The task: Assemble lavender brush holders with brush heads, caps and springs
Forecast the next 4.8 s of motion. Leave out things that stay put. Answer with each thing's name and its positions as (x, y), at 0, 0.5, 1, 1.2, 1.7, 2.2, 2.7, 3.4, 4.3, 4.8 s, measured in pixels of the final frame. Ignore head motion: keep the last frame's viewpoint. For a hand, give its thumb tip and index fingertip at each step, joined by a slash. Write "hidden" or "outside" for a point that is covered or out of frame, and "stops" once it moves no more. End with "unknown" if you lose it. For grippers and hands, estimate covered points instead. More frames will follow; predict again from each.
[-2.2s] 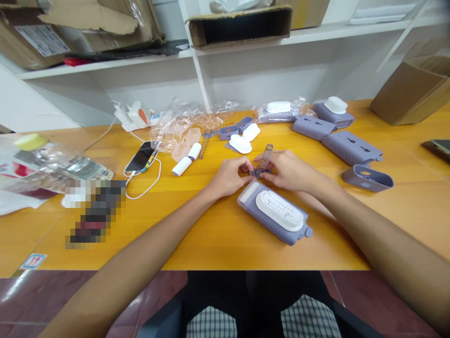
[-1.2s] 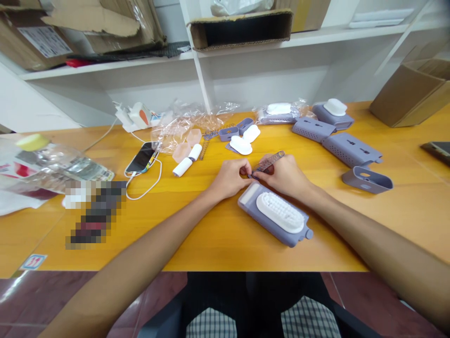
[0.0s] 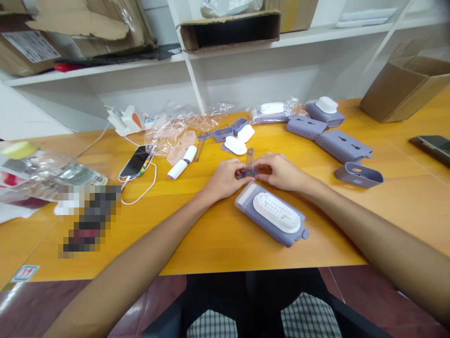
metal spring on small lavender plate: (250, 169) (245, 170) (243, 170) (239, 168) (238, 168) (242, 169) (239, 168) stops

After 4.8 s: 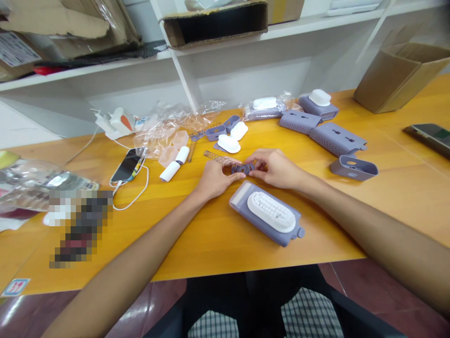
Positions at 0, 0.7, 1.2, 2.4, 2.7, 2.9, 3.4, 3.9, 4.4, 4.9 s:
metal spring on small lavender plate: (232, 165) (234, 166) (232, 166) (235, 168) (235, 172) (238, 171) (238, 169) (248, 164) (255, 165) (254, 166)
left hand: (247, 174)/(243, 168) (244, 173)/(240, 169) (238, 172)/(235, 170) (238, 180)/(237, 176) (239, 179)/(241, 174) (243, 177)/(240, 172) (243, 177)/(244, 171) (240, 176)/(239, 172) (245, 174)/(242, 164) (248, 172)/(243, 164)
right hand: (251, 173)/(245, 168) (252, 174)/(247, 171) (251, 175)/(246, 171) (247, 181)/(246, 174) (248, 180)/(243, 172) (244, 180)/(234, 166) (244, 177)/(238, 168) (248, 174)/(246, 168) (245, 174)/(249, 165) (251, 173)/(245, 169)

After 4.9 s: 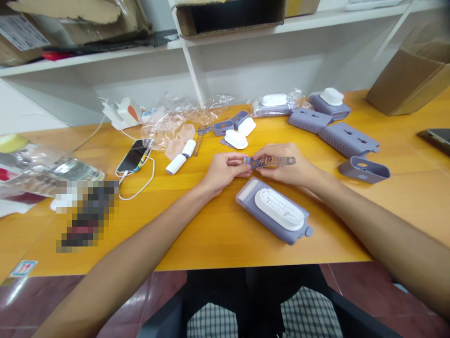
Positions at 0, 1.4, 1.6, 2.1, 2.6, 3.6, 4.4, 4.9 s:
right hand: (258, 169)/(252, 165) (256, 170)/(256, 164) (253, 171)/(256, 165) (259, 171)/(259, 166) (262, 170)/(260, 165) (256, 166)/(265, 162) stops

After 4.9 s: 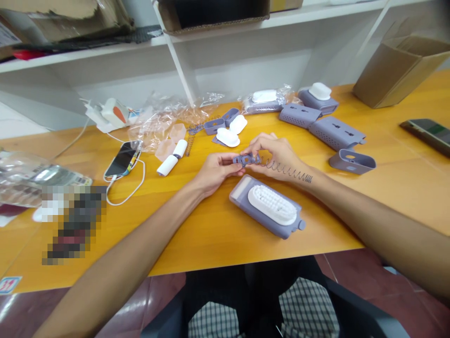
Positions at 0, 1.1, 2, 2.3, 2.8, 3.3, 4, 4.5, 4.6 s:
metal spring on small lavender plate: (259, 162) (256, 161) (252, 162) (255, 162) (251, 161) (243, 162) (246, 156) (246, 150) (246, 150)
left hand: (248, 169)/(247, 162) (248, 167)/(246, 164) (248, 168)/(247, 166) (249, 168)/(247, 166) (247, 170)/(247, 161) (243, 170)/(245, 161) (238, 166)/(241, 161) (230, 162)/(233, 151) (229, 162)/(231, 151)
right hand: (245, 168)/(255, 160) (250, 168)/(248, 160) (249, 170)/(246, 165) (247, 170)/(244, 167) (246, 172)/(245, 170) (243, 172)/(241, 165) (251, 165)/(249, 157) (257, 158)/(252, 148) (258, 159)/(252, 144)

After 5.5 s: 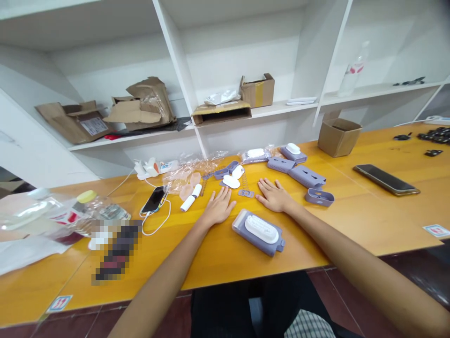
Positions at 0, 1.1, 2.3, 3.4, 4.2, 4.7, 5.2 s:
metal spring on small lavender plate: (245, 190) (240, 196) (238, 200) (239, 198) (237, 199) (238, 200) (242, 192)
lavender oval cap: (319, 197) (305, 200) (255, 182) (253, 182) (249, 186) (250, 186) (257, 180)
left hand: (235, 201)/(232, 190) (239, 200)/(239, 192) (241, 198)/(244, 192) (242, 198)/(243, 190) (242, 196)/(238, 192) (242, 196)/(238, 195) (238, 192)/(237, 190)
right hand: (256, 195)/(256, 184) (309, 208)/(311, 205) (259, 188)/(250, 178) (254, 189)/(247, 178) (251, 190)/(248, 184) (250, 195)/(249, 188) (257, 185)/(259, 179)

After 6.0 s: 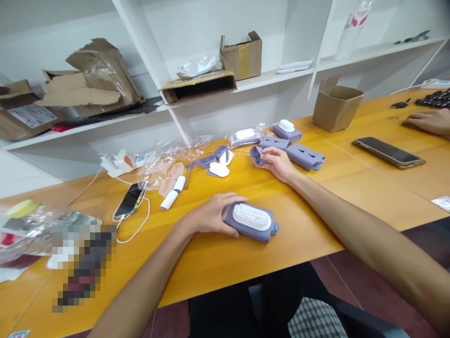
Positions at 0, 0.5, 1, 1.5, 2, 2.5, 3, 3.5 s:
metal spring on small lavender plate: (240, 156) (240, 157) (240, 165) (239, 169) (240, 171) (241, 171) (239, 175) (240, 181)
lavender oval cap: (258, 157) (259, 157) (259, 159) (258, 161) (256, 162) (257, 162) (251, 170) (246, 174)
lavender holder with white brush head: (250, 220) (213, 188) (212, 186) (212, 181) (216, 185) (218, 185) (218, 186) (223, 185)
left hand: (241, 240)/(249, 202) (213, 202)/(208, 185) (213, 199)/(205, 182) (214, 193)/(204, 179) (216, 197)/(208, 180) (218, 199)/(210, 183) (219, 198)/(211, 182) (224, 198)/(216, 179)
right hand: (260, 157)/(264, 153) (260, 157)/(264, 153) (258, 159)/(262, 156) (255, 162)/(259, 158) (254, 162)/(258, 158) (253, 164)/(257, 159) (249, 177)/(252, 170) (246, 181)/(247, 173)

